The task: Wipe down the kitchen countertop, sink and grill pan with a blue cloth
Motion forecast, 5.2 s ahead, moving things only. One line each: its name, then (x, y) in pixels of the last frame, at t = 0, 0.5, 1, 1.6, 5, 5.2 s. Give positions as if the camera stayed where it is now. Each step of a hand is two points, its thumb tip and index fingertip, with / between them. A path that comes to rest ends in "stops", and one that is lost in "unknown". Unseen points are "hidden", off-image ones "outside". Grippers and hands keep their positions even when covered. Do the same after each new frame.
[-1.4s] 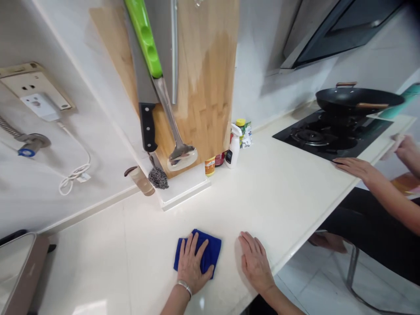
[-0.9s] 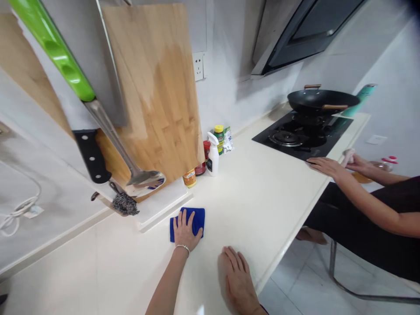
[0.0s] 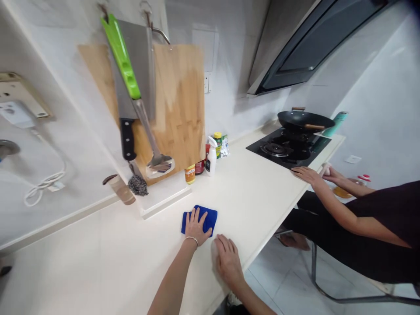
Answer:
blue cloth: (200, 221) (169, 299) outside outside (120, 281) (146, 278)
left hand: (211, 229)/(207, 212) (181, 314)/(178, 282) outside outside (140, 273)/(123, 262) (166, 279)/(152, 258)
right hand: (223, 256)/(214, 239) (222, 260)/(215, 244) (216, 276)/(213, 255) (214, 280)/(211, 259) (213, 282)/(209, 260) (215, 278)/(210, 260)

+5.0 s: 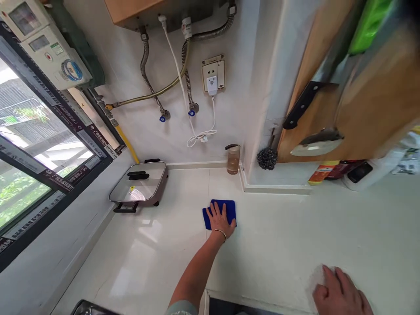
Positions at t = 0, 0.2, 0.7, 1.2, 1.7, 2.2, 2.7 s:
blue cloth: (220, 214) (241, 227) (232, 263) (187, 224) (180, 188) (218, 180) (232, 196)
left hand: (235, 220)/(223, 204) (260, 240)/(248, 217) (240, 287)/(243, 258) (194, 229)/(193, 215) (190, 185)/(181, 181) (229, 182)/(221, 173) (244, 202)/(238, 189)

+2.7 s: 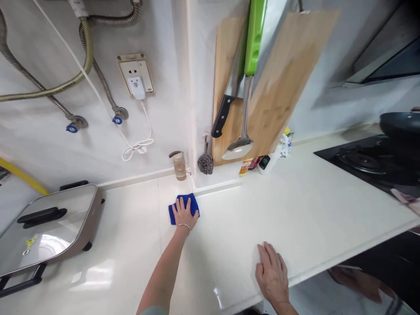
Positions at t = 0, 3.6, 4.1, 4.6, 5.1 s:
blue cloth: (184, 208) (160, 200) (215, 229) (231, 269) (181, 273)
left hand: (196, 211)/(188, 199) (171, 199)/(163, 191) (229, 240)/(223, 219) (242, 292)/(243, 262) (187, 283)/(193, 260)

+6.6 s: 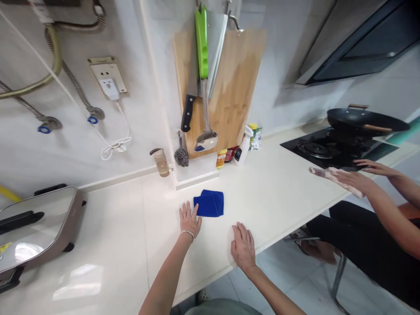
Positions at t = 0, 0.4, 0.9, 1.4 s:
blue cloth: (209, 204) (208, 203) (208, 206) (242, 228)
right hand: (237, 242)/(233, 227) (211, 209)/(208, 198) (200, 206)/(201, 196) (238, 231)/(233, 214)

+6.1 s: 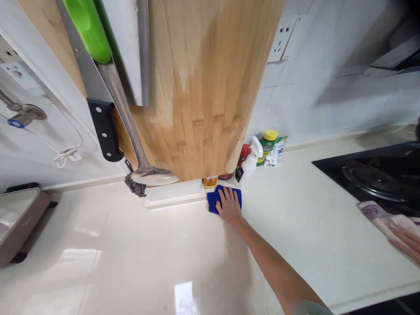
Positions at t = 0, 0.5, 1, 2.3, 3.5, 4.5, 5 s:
blue cloth: (224, 200) (221, 195) (226, 205) outside outside (161, 247) (129, 226)
right hand: (218, 202)/(220, 190) (216, 197)/(218, 185) (220, 207)/(222, 194) outside/(178, 311) outside (151, 251)/(162, 231) (124, 229)/(127, 214)

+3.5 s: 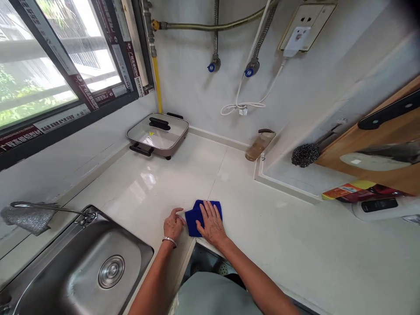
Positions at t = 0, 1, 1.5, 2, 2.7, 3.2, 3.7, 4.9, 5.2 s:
blue cloth: (203, 218) (264, 204) (236, 174) (240, 165) (206, 214) (220, 234) (187, 238) (193, 215) (194, 213)
right hand: (199, 221)/(201, 204) (256, 202)/(266, 194) (232, 174)/(236, 166) (235, 164)/(240, 158) (199, 217)/(202, 200) (214, 237)/(215, 219) (177, 245)/(180, 223) (253, 251)/(247, 238) (254, 253)/(250, 238)

